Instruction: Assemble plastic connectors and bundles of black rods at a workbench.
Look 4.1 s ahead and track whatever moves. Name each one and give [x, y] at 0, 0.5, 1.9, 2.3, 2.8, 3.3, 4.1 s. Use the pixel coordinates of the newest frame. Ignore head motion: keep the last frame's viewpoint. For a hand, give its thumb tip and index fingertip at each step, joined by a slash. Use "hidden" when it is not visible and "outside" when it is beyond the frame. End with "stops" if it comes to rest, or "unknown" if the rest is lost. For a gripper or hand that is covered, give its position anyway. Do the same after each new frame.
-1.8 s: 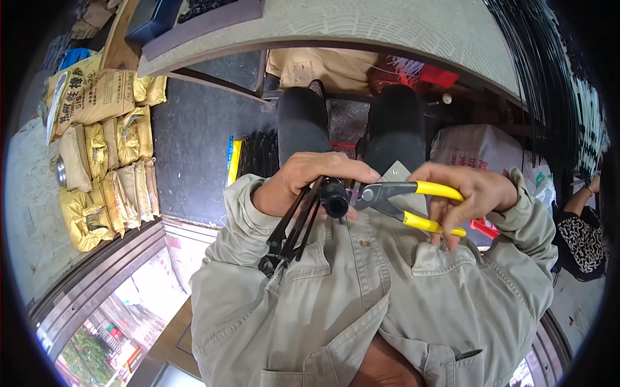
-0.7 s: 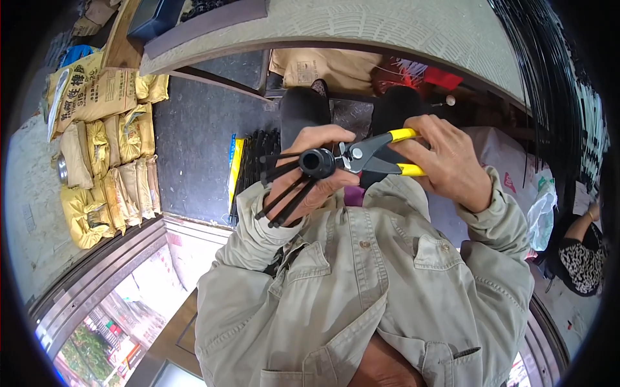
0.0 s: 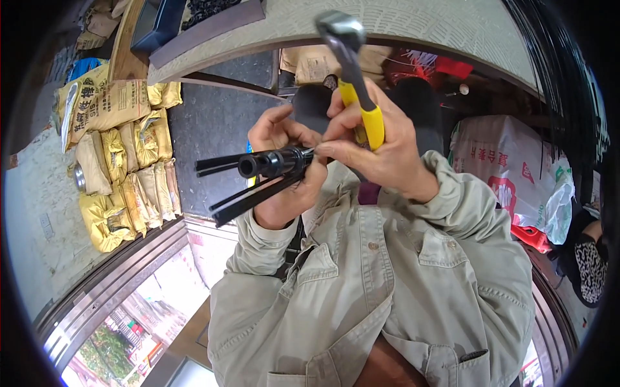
yellow-handled cutting pliers: [358, 87] [347, 85] [382, 162] [386, 176] [371, 126] [382, 138] [367, 114]
bundle of black rods with tubular connector: [276, 172] [277, 160] [291, 159] [275, 156] [266, 152] [275, 135] [255, 123]
left hand: [324, 151]/[285, 108] [323, 145]/[292, 98] [325, 181]/[328, 137] [302, 169]/[305, 124] [326, 161]/[321, 114] [259, 143]/[321, 104] [245, 129]/[304, 101]
right hand: [323, 154]/[328, 131] [357, 132]/[352, 119] [399, 199]/[404, 157] [412, 209]/[384, 161] [416, 127]/[408, 102] [419, 151]/[414, 130] [390, 146]/[386, 134]

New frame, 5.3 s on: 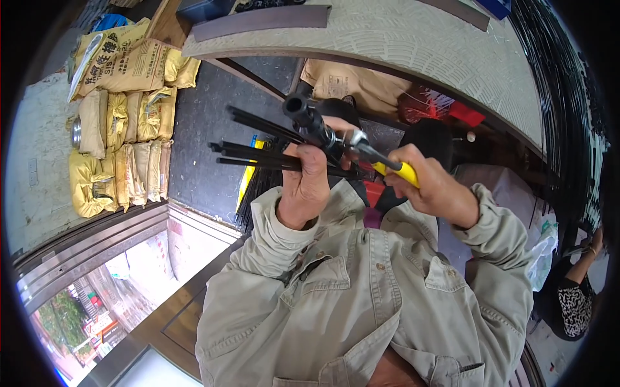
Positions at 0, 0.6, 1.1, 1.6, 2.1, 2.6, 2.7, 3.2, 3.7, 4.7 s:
yellow-handled cutting pliers: [383, 162] outside outside [441, 49] [436, 125] [426, 140] [428, 136] [406, 135] [455, 149] [373, 114]
bundle of black rods with tubular connector: [295, 145] [320, 145] [317, 118] [345, 128] [350, 160] [355, 158] [358, 157] [359, 144] [378, 138] [336, 147]
left hand: [304, 152]/[345, 131] [324, 134]/[353, 119] [324, 110]/[350, 101] [348, 123]/[374, 122] [359, 167]/[378, 147] [365, 165]/[383, 148] [370, 165]/[387, 150] [371, 152]/[387, 142] [379, 153]/[391, 145] [341, 158]/[341, 132]
right hand: [391, 184]/[392, 165] outside outside [421, 93]/[424, 88] [386, 166]/[390, 162] [390, 166]/[398, 156] [392, 167]/[399, 158] [401, 149]/[407, 137] [400, 155]/[402, 152] [368, 157]/[375, 144]

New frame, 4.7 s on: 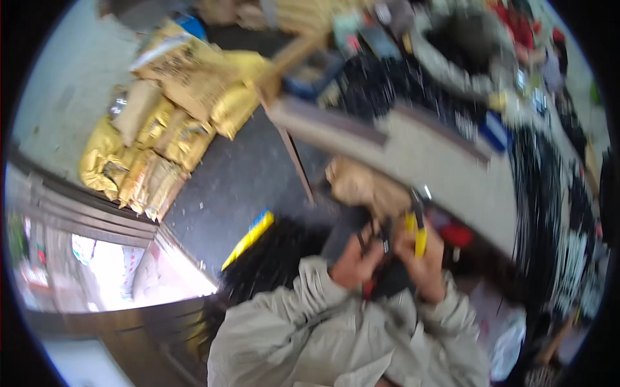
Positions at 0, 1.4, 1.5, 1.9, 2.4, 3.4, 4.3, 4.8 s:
yellow-handled cutting pliers: [418, 221] [414, 251] [418, 253] [430, 275] [439, 218] [468, 175] stops
bundle of black rods with tubular connector: [376, 237] [363, 239] [362, 239] [366, 259] [353, 237] [422, 250] [422, 245] [416, 233]
left hand: [376, 246]/[383, 228] [381, 240]/[392, 230] [374, 238]/[389, 231] [379, 270]/[393, 261] [356, 231]/[370, 214] [404, 252]/[404, 227] [411, 250]/[416, 244] [420, 247]/[422, 228]
right hand: [396, 248]/[403, 241] [433, 262]/[428, 247] [437, 275]/[430, 259] [444, 296]/[441, 282] [438, 235]/[448, 216] [411, 241]/[406, 245] [435, 252]/[418, 236] [422, 249]/[427, 237]

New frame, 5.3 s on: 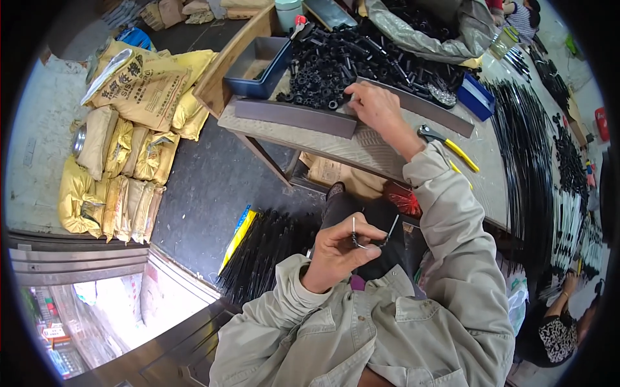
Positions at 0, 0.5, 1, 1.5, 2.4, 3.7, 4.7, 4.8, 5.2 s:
bundle of black rods with tubular connector: [363, 242] [361, 243] [431, 212] [436, 206] [422, 207] [374, 254] [368, 251] [376, 247] [359, 246]
round black plastic connector: hidden [382, 124] [445, 197] [449, 194] [432, 201] [377, 244] [360, 253] [362, 251] [364, 243]
left hand: [380, 254]/[380, 237] [374, 253]/[373, 238] [441, 221]/[438, 205] [449, 214]/[445, 200] [427, 218]/[424, 191] [380, 262]/[381, 238] [363, 263]/[363, 246] [361, 259]/[359, 243] [361, 252]/[355, 229]
right hand: [354, 102]/[350, 93] [389, 121]/[385, 117] [453, 191]/[443, 191] [457, 196]/[455, 187] [434, 210]/[437, 203] [374, 270]/[396, 250] [367, 268]/[374, 247] [367, 261]/[381, 236] [367, 252]/[379, 228]

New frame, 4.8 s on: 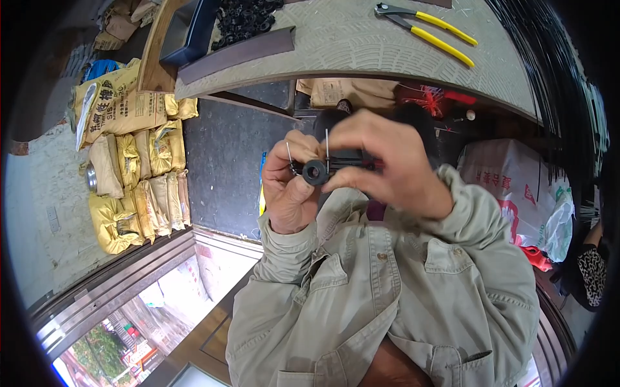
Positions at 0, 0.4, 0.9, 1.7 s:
bundle of black rods with tubular connector: [334, 163] [312, 167] [319, 169] [317, 184]
round black plastic connector: [314, 172] [318, 161] [297, 174] [307, 182]
left hand: [310, 184]/[313, 164] [311, 174]/[305, 147] [314, 180]/[294, 138] [337, 209]/[330, 169]
right hand: [330, 183]/[333, 146] [334, 171]/[327, 137] [337, 174]/[325, 168] [378, 138]/[357, 133]

